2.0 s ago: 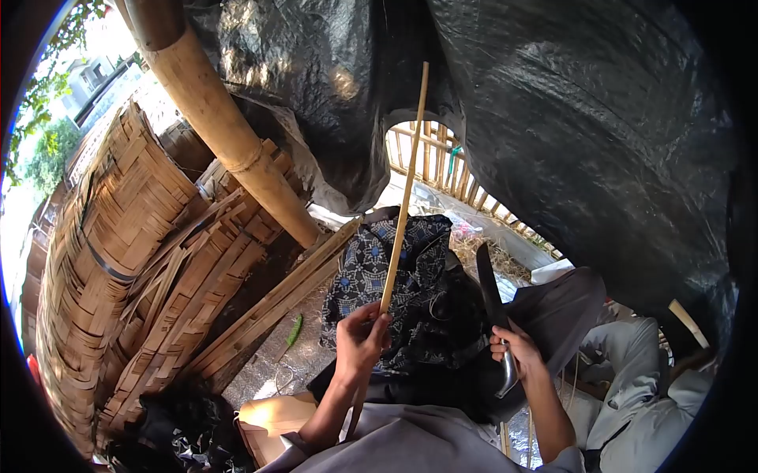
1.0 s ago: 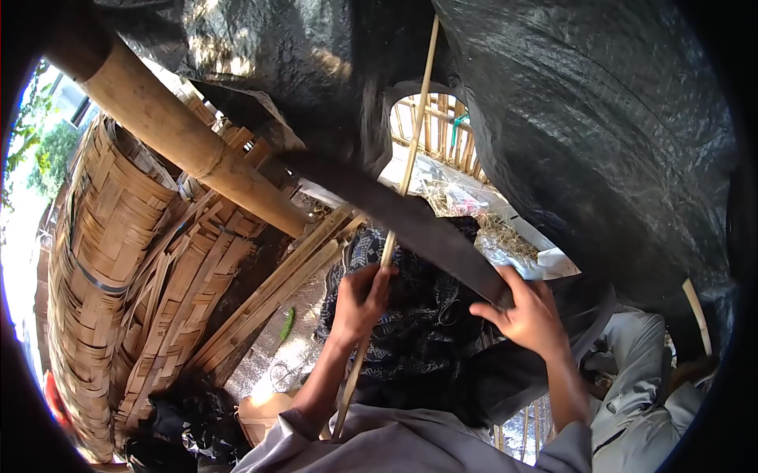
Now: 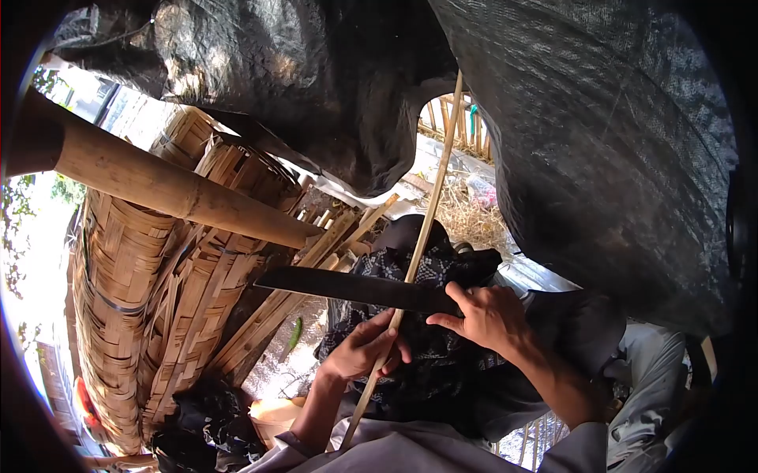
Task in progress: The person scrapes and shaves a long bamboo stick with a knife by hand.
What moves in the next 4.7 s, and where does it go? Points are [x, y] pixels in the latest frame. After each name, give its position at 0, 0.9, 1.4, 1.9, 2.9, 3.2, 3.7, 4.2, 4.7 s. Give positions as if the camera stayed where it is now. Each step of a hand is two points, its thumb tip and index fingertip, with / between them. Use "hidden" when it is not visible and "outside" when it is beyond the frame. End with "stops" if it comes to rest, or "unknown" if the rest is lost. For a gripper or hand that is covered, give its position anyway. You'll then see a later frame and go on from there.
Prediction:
long thin bamboo stick: [422, 242] [418, 241] [420, 241] [420, 244] [414, 251] [413, 254] [412, 253] [411, 253] [397, 246]
large dark-bladed knife: [381, 292] [376, 298] [371, 310] [376, 299] [386, 309] [381, 318] [385, 290] [387, 317] [387, 293]
left hand: [397, 325]/[412, 321] [399, 313]/[400, 328] [399, 317]/[404, 321] [391, 333]/[402, 346] [393, 329]/[397, 346] [392, 330]/[396, 344] [394, 330]/[397, 341] [393, 330]/[396, 347] [378, 329]/[382, 348]
right hand: [432, 321]/[460, 297] [428, 323]/[461, 307] [417, 333]/[453, 316] [420, 322]/[460, 308] [427, 325]/[462, 309] [427, 328]/[462, 312] [430, 325]/[465, 307] [436, 335]/[466, 309] [442, 322]/[475, 301]

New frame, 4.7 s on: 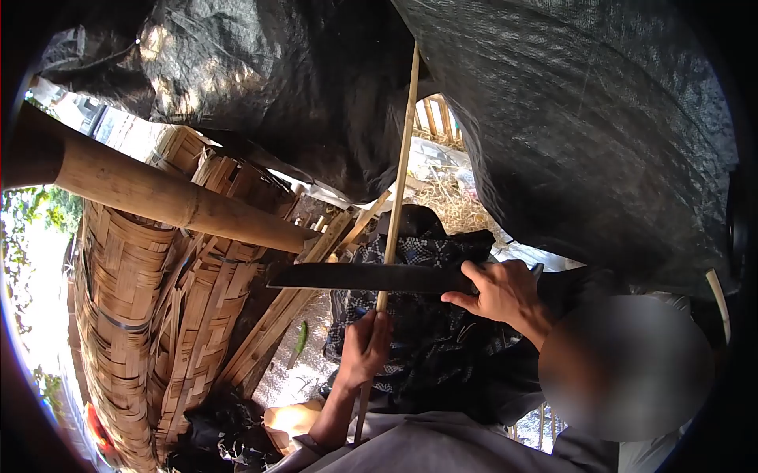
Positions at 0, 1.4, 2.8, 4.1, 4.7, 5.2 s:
long thin bamboo stick: [393, 231] [386, 216] [408, 211] [406, 197] stops
large dark-bladed knife: [388, 278] [367, 261] [394, 229] [388, 270] [386, 261] [395, 261]
left hand: [383, 315]/[389, 334] [378, 308]/[385, 327] [396, 299]/[401, 319] [396, 282]/[403, 304] stops
right hand: [445, 300]/[476, 277] [410, 287]/[439, 271] [428, 267]/[459, 255] [432, 271]/[462, 245] [435, 271]/[464, 252] [445, 274]/[468, 248]

